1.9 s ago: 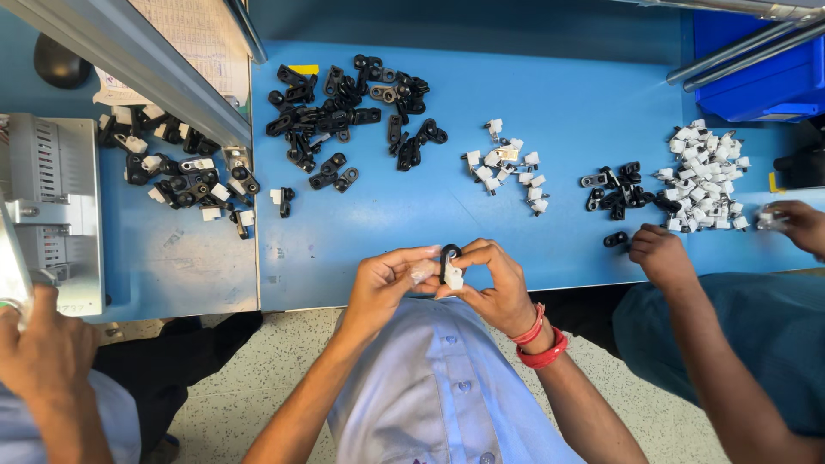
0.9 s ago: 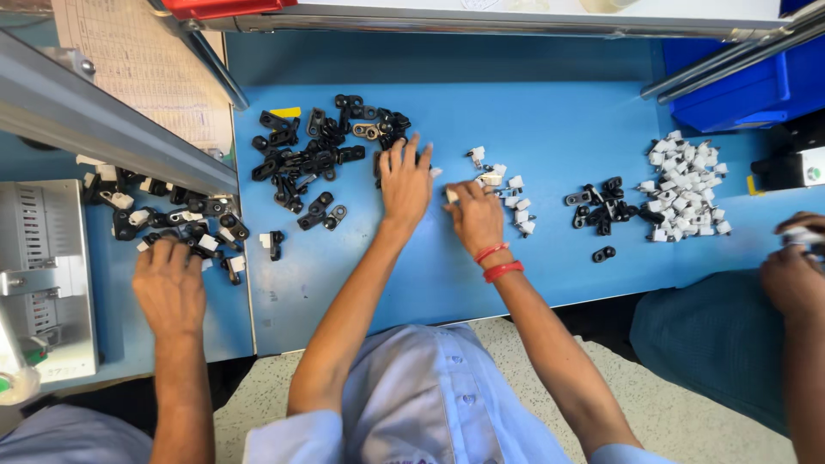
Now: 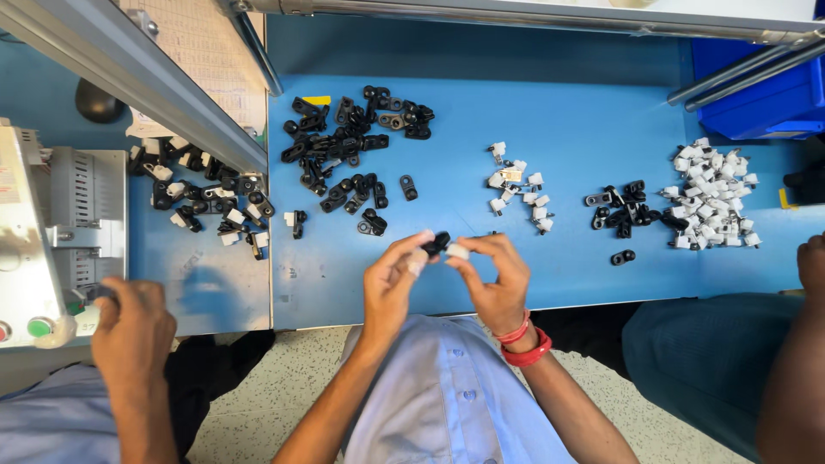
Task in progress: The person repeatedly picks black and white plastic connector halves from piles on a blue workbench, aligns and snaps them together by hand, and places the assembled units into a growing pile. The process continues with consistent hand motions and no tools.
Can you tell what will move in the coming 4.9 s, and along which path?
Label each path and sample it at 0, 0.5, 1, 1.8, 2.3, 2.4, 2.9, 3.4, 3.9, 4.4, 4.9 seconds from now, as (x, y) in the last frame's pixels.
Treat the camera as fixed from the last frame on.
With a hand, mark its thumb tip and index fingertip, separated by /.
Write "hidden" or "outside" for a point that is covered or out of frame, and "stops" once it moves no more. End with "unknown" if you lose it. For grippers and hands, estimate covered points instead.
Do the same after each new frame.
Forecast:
black connector half: (436, 244) (452, 268) (445, 315) (467, 284) (467, 279) (472, 278) (462, 286) (463, 273) (461, 283) (459, 267) (291, 215)
white connector half: (458, 251) (479, 274) (468, 308) (473, 293) (477, 285) (473, 285) (471, 290) (479, 284) (469, 302) (462, 285) (295, 207)
left hand: (423, 259)/(426, 239) (443, 260)/(455, 253) (437, 291)/(458, 304) (453, 296)/(459, 291) (455, 284)/(456, 280) (451, 282)/(451, 280) (446, 276)/(445, 282) (439, 284)/(447, 276) (432, 288)/(447, 271) (432, 279)/(438, 260) (315, 227)/(301, 209)
right hand: (449, 262)/(461, 241) (477, 276)/(487, 261) (480, 305)/(469, 304) (471, 293)/(482, 279) (465, 288)/(481, 268) (464, 288)/(478, 263) (466, 293)/(481, 262) (462, 294)/(487, 281) (450, 320)/(470, 289) (442, 298)/(468, 271) (454, 263)/(474, 229)

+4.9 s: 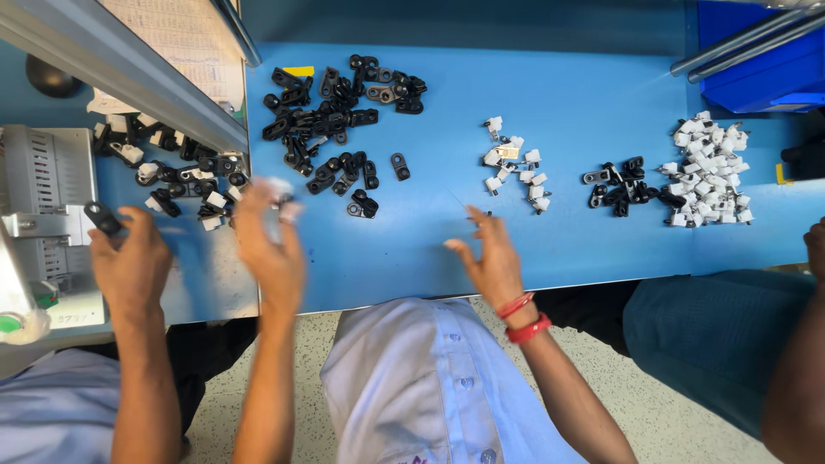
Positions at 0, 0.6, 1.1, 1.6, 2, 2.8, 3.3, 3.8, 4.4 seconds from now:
black connector half: (275, 200) (273, 165) stops
white connector half: (278, 191) (271, 162) stops
black connector half: (400, 166) (405, 163) (470, 274) (475, 263) (483, 261) (478, 272) (471, 283) (471, 270) (230, 197)
white connector half: (487, 226) (484, 230) (479, 262) (483, 265) (487, 271) (497, 282) (475, 304) (476, 288) hidden
left hand: (302, 211)/(286, 193) (413, 190)/(429, 169) (454, 265)/(463, 252) (460, 279)/(455, 265) (459, 272)/(469, 253) (447, 273)/(458, 267) (449, 274)/(459, 267) (443, 279)/(461, 250) (253, 183)/(213, 161)
right hand: (449, 246)/(470, 211) (476, 236)/(473, 218) (487, 264)/(477, 248) (485, 274)/(481, 248) (479, 282)/(493, 258) (482, 284)/(502, 274) (453, 328)/(478, 293) (450, 305)/(480, 275) (464, 274)/(470, 227)

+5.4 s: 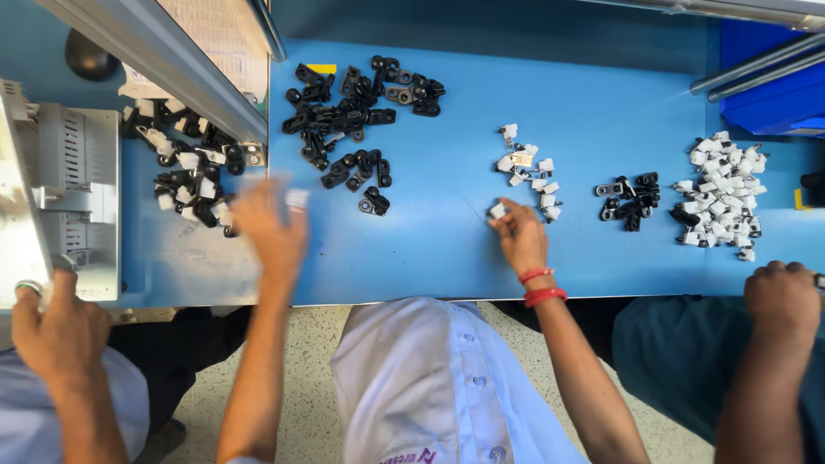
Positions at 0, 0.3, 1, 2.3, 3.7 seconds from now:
black connector half: (378, 198) (378, 204) (434, 286) (465, 278) (454, 288)
white connector half: (498, 211) (464, 256) (454, 278) (479, 277) (460, 304)
left hand: (296, 193)/(274, 174) (379, 195)/(360, 194) (427, 274)/(438, 271) (435, 290)/(451, 277) (442, 284)/(446, 280)
right hand: (491, 224)/(498, 203) (457, 262)/(464, 251) (461, 281)/(453, 264) (462, 288)/(489, 267) (454, 322)/(459, 294)

